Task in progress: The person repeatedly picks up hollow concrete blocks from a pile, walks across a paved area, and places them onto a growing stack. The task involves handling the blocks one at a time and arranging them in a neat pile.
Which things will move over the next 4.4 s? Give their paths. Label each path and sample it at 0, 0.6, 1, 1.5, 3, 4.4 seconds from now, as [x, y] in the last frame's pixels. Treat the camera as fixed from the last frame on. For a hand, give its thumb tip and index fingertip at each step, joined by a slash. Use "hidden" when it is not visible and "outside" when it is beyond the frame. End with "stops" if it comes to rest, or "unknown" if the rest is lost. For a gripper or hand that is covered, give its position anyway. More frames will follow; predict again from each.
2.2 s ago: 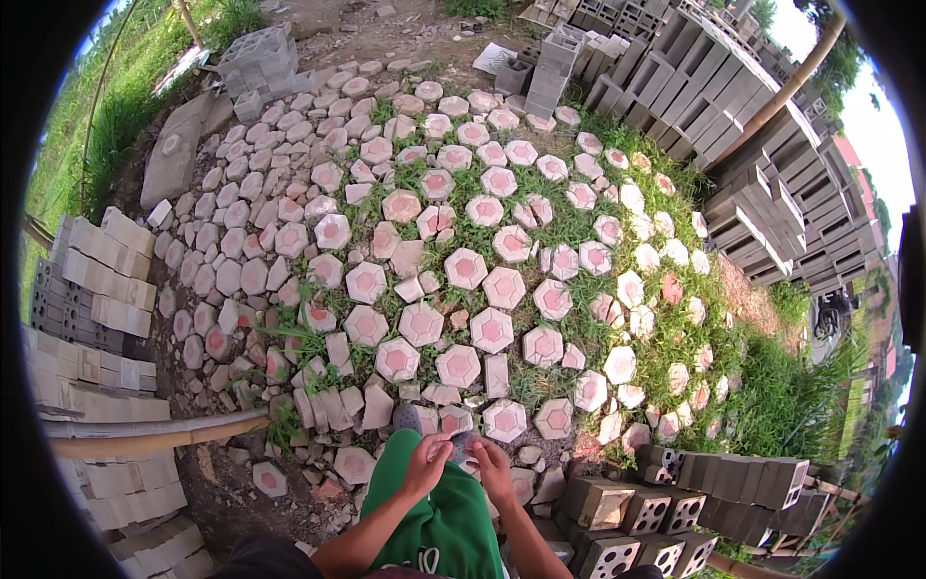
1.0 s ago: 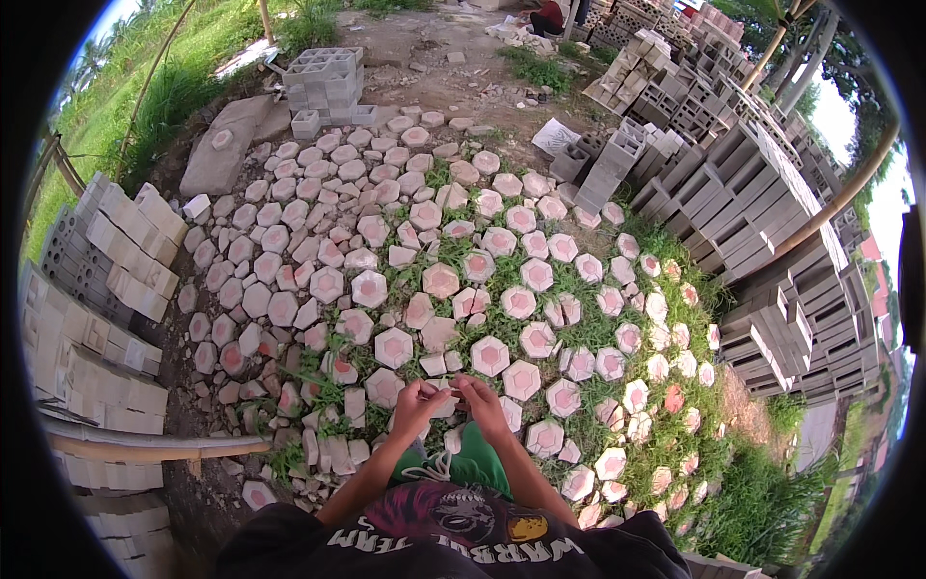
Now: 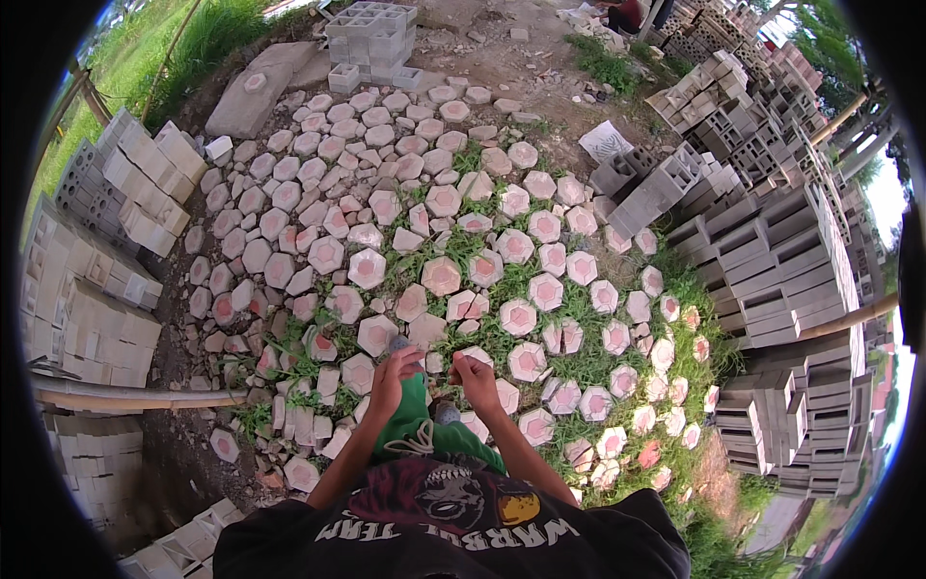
left hand: [394, 352]/[416, 349] [365, 238]/[389, 250] [375, 225]/[383, 234] [380, 148]/[387, 151] [383, 58]/[386, 65] [347, 28]/[348, 33]
right hand: [457, 355]/[452, 372] [411, 257]/[419, 262] [405, 223]/[410, 239] [421, 151]/[424, 159] [405, 67]/[411, 74] [374, 26]/[378, 31]

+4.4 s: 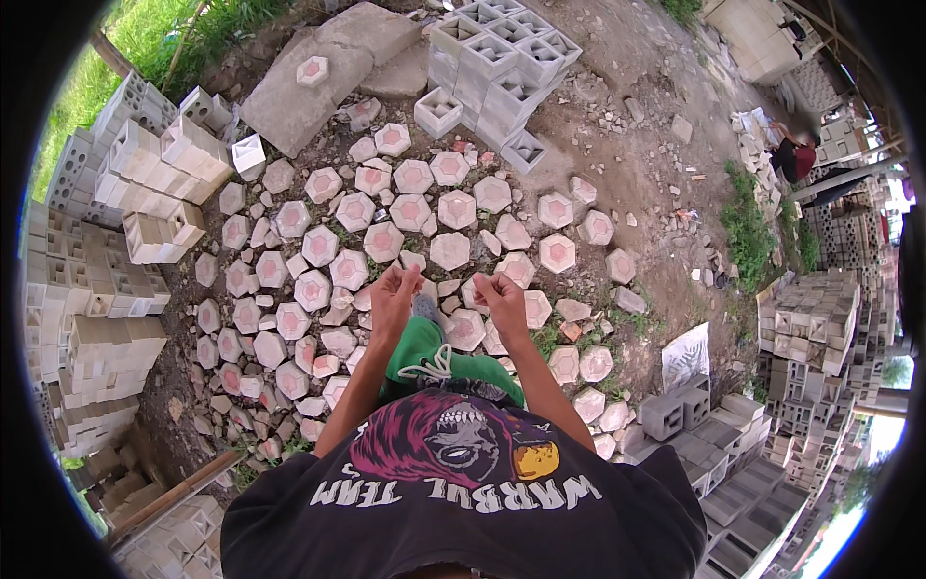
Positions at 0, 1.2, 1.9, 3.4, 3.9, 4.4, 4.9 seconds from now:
left hand: [415, 269]/[415, 286] [418, 101]/[416, 108] [446, 53]/[439, 57] [425, 43]/[426, 49] [432, 93]/[428, 90] [434, 103]/[438, 100] [423, 116]/[413, 112]
right hand: [479, 279]/[482, 293] [480, 112]/[487, 120] [482, 62]/[480, 74] [460, 51]/[458, 56] [456, 115]/[466, 121] [453, 115]/[463, 121] [449, 114]/[462, 121]

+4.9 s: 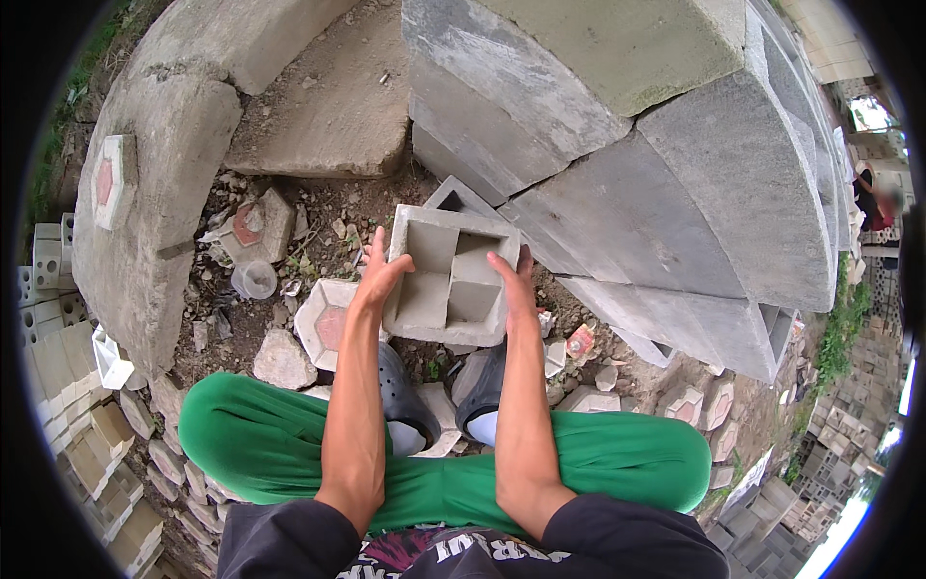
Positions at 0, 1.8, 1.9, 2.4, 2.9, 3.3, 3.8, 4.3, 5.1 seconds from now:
square gray hollow concrete block: [451, 275] [446, 333] [446, 346] hidden hidden hidden hidden hidden hidden
left hand: [412, 265]/[381, 226] [331, 240]/[373, 263] [319, 246]/[366, 269] unknown
right hand: [496, 255]/[525, 248] [543, 320]/[510, 316] [548, 325]/[512, 322] unknown

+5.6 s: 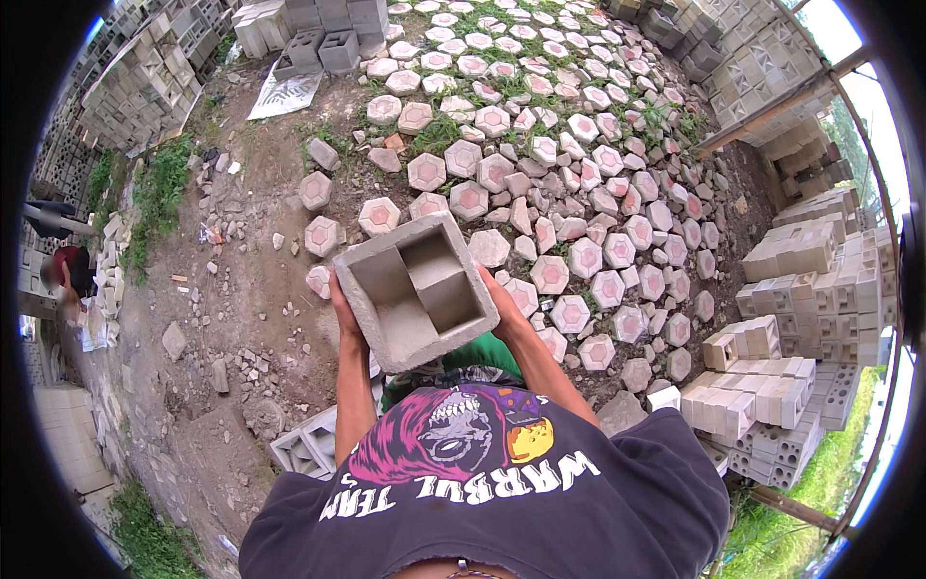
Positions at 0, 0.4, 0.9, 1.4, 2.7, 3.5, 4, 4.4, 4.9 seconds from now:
square gray hollow concrete block: [415, 291] [407, 248] [432, 185] [431, 135] [491, 30] outside outside outside outside
left hand: [333, 269]/[364, 254] [324, 225]/[353, 209] [354, 162]/[383, 155] [371, 102]/[401, 104] outside/[478, 7] outside outside outside outside
right hand: [478, 262]/[454, 277] [469, 224]/[446, 237] [492, 160]/[467, 178] [488, 128]/[463, 141] [536, 41]/[513, 54] [554, 10]/[537, 19] [566, 4]/[550, 14] [605, 9]/[590, 16] [630, 11]/[616, 14]

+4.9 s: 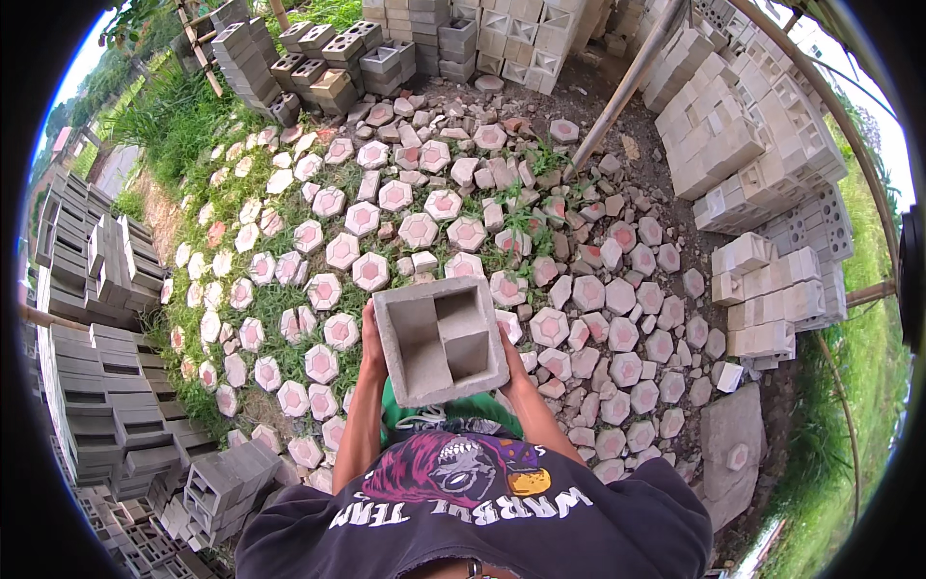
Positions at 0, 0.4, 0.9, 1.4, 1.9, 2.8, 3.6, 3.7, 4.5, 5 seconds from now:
square gray hollow concrete block: [440, 340] [424, 245] [445, 168] [473, 104] [474, 76] [448, 47] [466, 61] [468, 57] [471, 36] [461, 31]
left hand: [369, 301]/[400, 298] [364, 202]/[394, 209] [391, 135]/[415, 143] [424, 80]/[441, 88] [432, 54]/[447, 61] [407, 41]/[421, 43] [435, 53]/[443, 60] [439, 48]/[447, 55] [445, 28]/[452, 34] [437, 27]/[446, 32]
right hand: [503, 325]/[479, 330] [482, 240]/[464, 245] [497, 161]/[480, 171] [516, 95]/[500, 110] [511, 74]/[498, 86] [475, 37]/[465, 52] [492, 60]/[486, 73] [495, 58]/[489, 70] [498, 35]/[491, 48] [482, 26]/[482, 38]

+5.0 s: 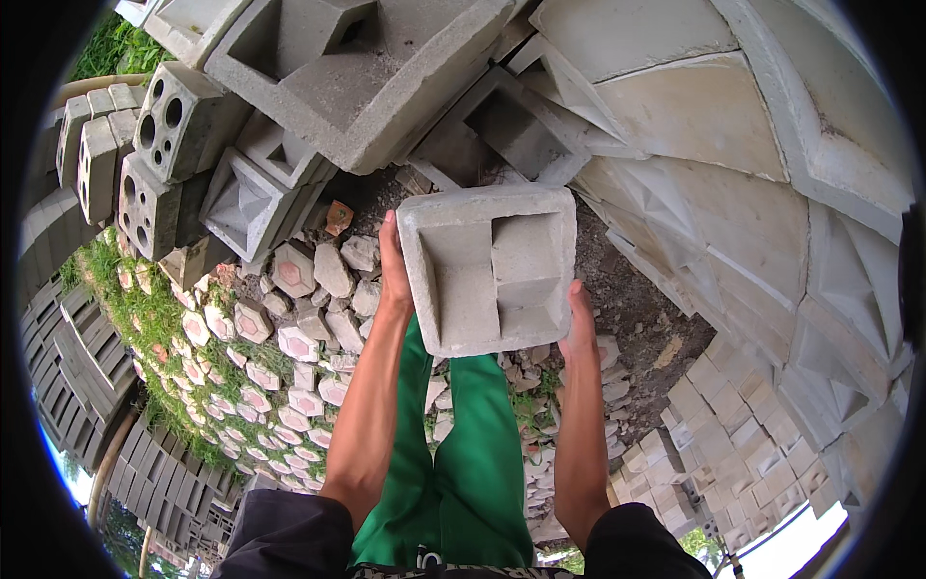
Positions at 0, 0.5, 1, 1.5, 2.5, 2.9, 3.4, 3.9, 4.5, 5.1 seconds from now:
square gray hollow concrete block: [488, 269] [500, 220] [500, 223] [505, 215] [505, 157] [504, 155] [505, 155] [502, 154] [506, 149] [510, 153]
left hand: [390, 214]/[431, 209] [396, 194]/[424, 185] [403, 195]/[432, 180] [396, 185]/[440, 172] [408, 170]/[438, 147] [421, 188]/[444, 170] [470, 190]/[456, 171] [467, 189]/[446, 167] [469, 183]/[452, 165] [470, 266]/[478, 262]
right hand: [575, 287]/[554, 269] [579, 217]/[565, 207] [638, 242]/[593, 221] [611, 250]/[574, 213] [613, 164]/[582, 139] [629, 167]/[587, 150] [558, 187]/[563, 164] [559, 181]/[569, 160] [562, 173]/[572, 155] [503, 298]/[500, 278]

